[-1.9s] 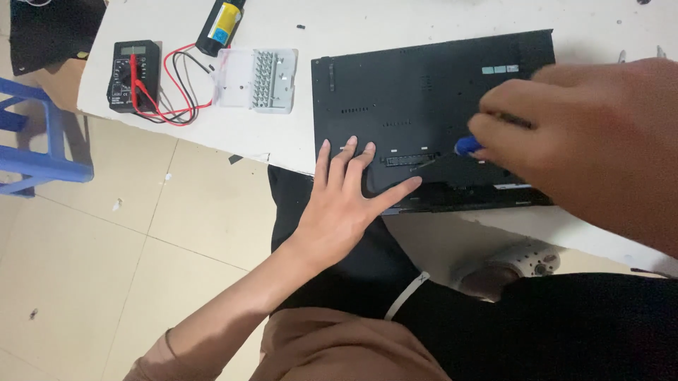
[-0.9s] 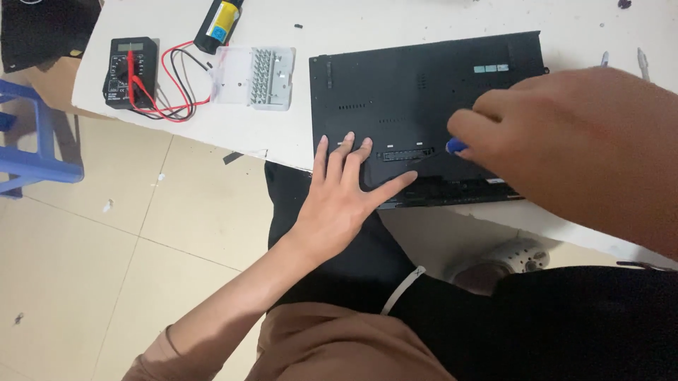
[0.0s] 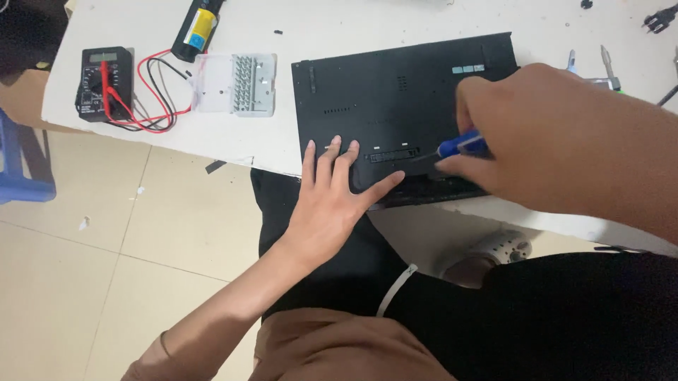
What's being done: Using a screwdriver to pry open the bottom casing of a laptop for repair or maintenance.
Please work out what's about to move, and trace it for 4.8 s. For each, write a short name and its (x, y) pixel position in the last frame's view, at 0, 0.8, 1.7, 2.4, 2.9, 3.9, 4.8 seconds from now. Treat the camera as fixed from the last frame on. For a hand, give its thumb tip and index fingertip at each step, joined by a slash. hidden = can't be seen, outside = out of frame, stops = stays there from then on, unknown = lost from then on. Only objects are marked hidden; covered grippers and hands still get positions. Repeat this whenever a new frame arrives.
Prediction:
blue-handled screwdriver: (449, 149) hidden (427, 156) (457, 142) (451, 147) (437, 157) (526, 143)
left hand: (356, 182)/(402, 169) (359, 184)/(402, 171) (350, 186)/(402, 172) (356, 185)/(404, 170) (347, 184)/(402, 171) (356, 182)/(401, 169) (350, 190)/(386, 151)
right hand: (444, 156)/(481, 139) (445, 165)/(506, 177) (473, 151)/(491, 160) (468, 152)/(479, 139) (457, 171)/(480, 153) (446, 161)/(465, 146) (491, 139)/(524, 152)

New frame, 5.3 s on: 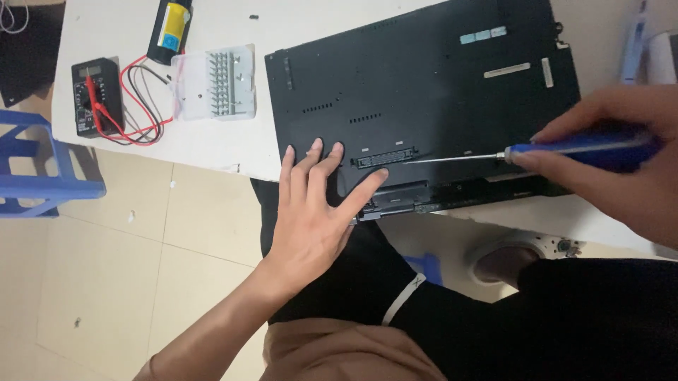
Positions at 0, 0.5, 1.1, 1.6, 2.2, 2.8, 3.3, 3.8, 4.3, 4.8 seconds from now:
blue-handled screwdriver: (530, 155) (505, 163) (413, 159) (425, 161) (419, 163) (413, 166) (419, 161) (425, 156) (460, 139) (551, 97)
left hand: (338, 197)/(379, 170) (338, 199)/(372, 176) (343, 191)/(371, 178) (340, 192)/(367, 180) (346, 192)/(368, 179) (343, 194)/(369, 180) (346, 193)/(371, 179) (347, 193)/(370, 180) (351, 193)/(371, 179) (331, 195)/(384, 165)
right hand: (522, 169)/(538, 133) (494, 184)/(502, 141) (439, 177)/(461, 174) (427, 175)/(474, 157) (418, 165)/(469, 134) (418, 174)/(449, 166) (443, 159)/(470, 178) (411, 175)/(463, 154) (442, 98)/(535, 128) (546, 88)/(573, 105)

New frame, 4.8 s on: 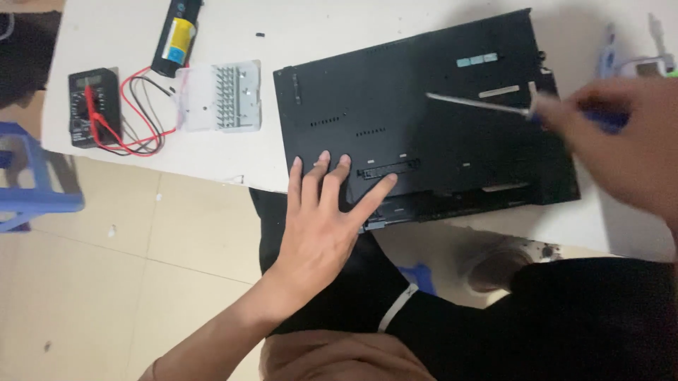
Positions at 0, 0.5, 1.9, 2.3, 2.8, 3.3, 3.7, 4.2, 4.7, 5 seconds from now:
blue-handled screwdriver: (535, 112) (493, 102) (410, 151) (409, 156) (393, 157) (377, 155) (364, 155) (362, 152) (432, 93) (455, 106)
clear plastic screwdriver bit case: (219, 96) (219, 96) (189, 97) (188, 96) (205, 94) (217, 93) (223, 94) (234, 96) stops
left hand: (338, 202)/(390, 172) (368, 227)/(365, 181) (221, 160)/(209, 151) (178, 133)/(180, 126) (204, 110)/(206, 107) (212, 107)/(220, 108) (218, 110)/(220, 110) (193, 109)/(196, 110) (253, 118)/(260, 122) (344, 139)/(343, 145)
right hand: (531, 104)/(553, 120) (491, 118)/(510, 92) (415, 159)/(424, 154) (415, 162)/(422, 154) (396, 161)/(403, 158) (380, 162)/(389, 146) (367, 161)/(375, 147) (364, 157)/(372, 150) (435, 98)/(441, 104) (455, 110)/(475, 109)

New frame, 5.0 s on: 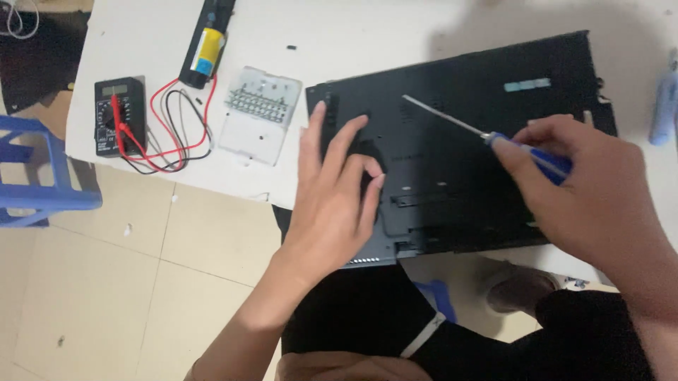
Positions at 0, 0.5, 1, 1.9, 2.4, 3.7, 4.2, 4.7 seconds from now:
blue-handled screwdriver: (496, 140) (533, 156) (544, 147) (634, 136) (623, 134) hidden (488, 168) (509, 160)
black laptop: (461, 151) (461, 151) (461, 151) (438, 148) (436, 146) (489, 161) (513, 152) (522, 160)
left hand: (376, 175)/(374, 181) (389, 176)/(400, 173) (390, 176)/(400, 177) (419, 169)/(409, 177) (305, 189)/(311, 184) (318, 261)/(332, 269) (365, 281)/(382, 298) (399, 286)/(419, 297)
right hand: (496, 146)/(517, 144) (537, 161)/(550, 168) (551, 154)/(563, 163) (651, 144)/(658, 154) (633, 144)/(636, 161) unknown

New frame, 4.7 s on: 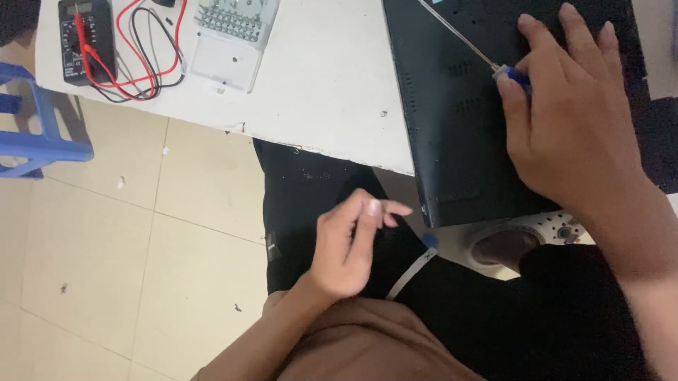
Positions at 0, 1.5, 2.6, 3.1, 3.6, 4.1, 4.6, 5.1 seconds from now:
blue-handled screwdriver: (503, 73) (501, 74) (503, 77) (501, 75) (499, 77) (511, 93) (520, 92) (524, 94)
black laptop: (519, 79) (510, 68) stops
left hand: (375, 206)/(398, 222) (434, 199)/(438, 194) (431, 216)/(442, 205) (436, 214)/(436, 207) (443, 210)/(443, 210) (432, 203)/(432, 195) (425, 200)/(409, 189) (426, 193)/(415, 221)
right hand: (506, 84)/(519, 42) (503, 83)/(518, 69) (506, 90)/(519, 55) (505, 88)/(517, 65) (504, 89)/(520, 67) (514, 103)/(525, 81) (527, 108)/(531, 88) (527, 112)/(540, 92)

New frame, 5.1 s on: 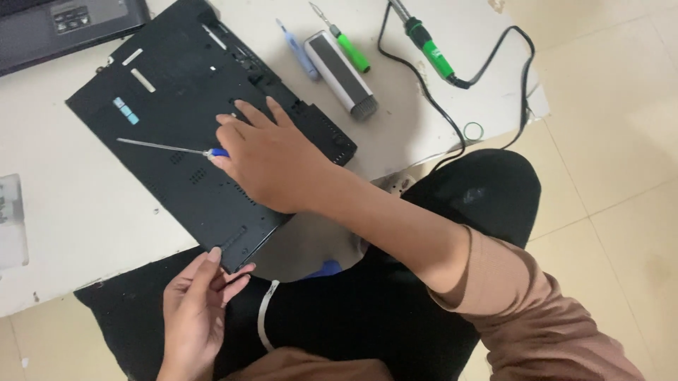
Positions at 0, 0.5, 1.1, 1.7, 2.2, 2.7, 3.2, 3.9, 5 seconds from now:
blue-handled screwdriver: (213, 153) (201, 143) (189, 157) (279, 146) (214, 190) (187, 193) (163, 204) (201, 180) (196, 208)
left hand: (217, 251)/(220, 278) (207, 254)/(217, 256) (182, 257)/(190, 242) (192, 263)/(186, 255) (178, 267)/(150, 258) (182, 268)/(164, 252) (184, 267)/(162, 252) (188, 266)/(165, 251) (191, 266)/(172, 249)
right hand: (220, 164)/(228, 146) (205, 157)/(230, 140) (205, 170)/(203, 134) (313, 192)/(264, 151) (234, 226)/(198, 198) (154, 172)/(197, 194) (134, 185)/(171, 174) (182, 204)/(206, 195) (175, 234)/(218, 215)

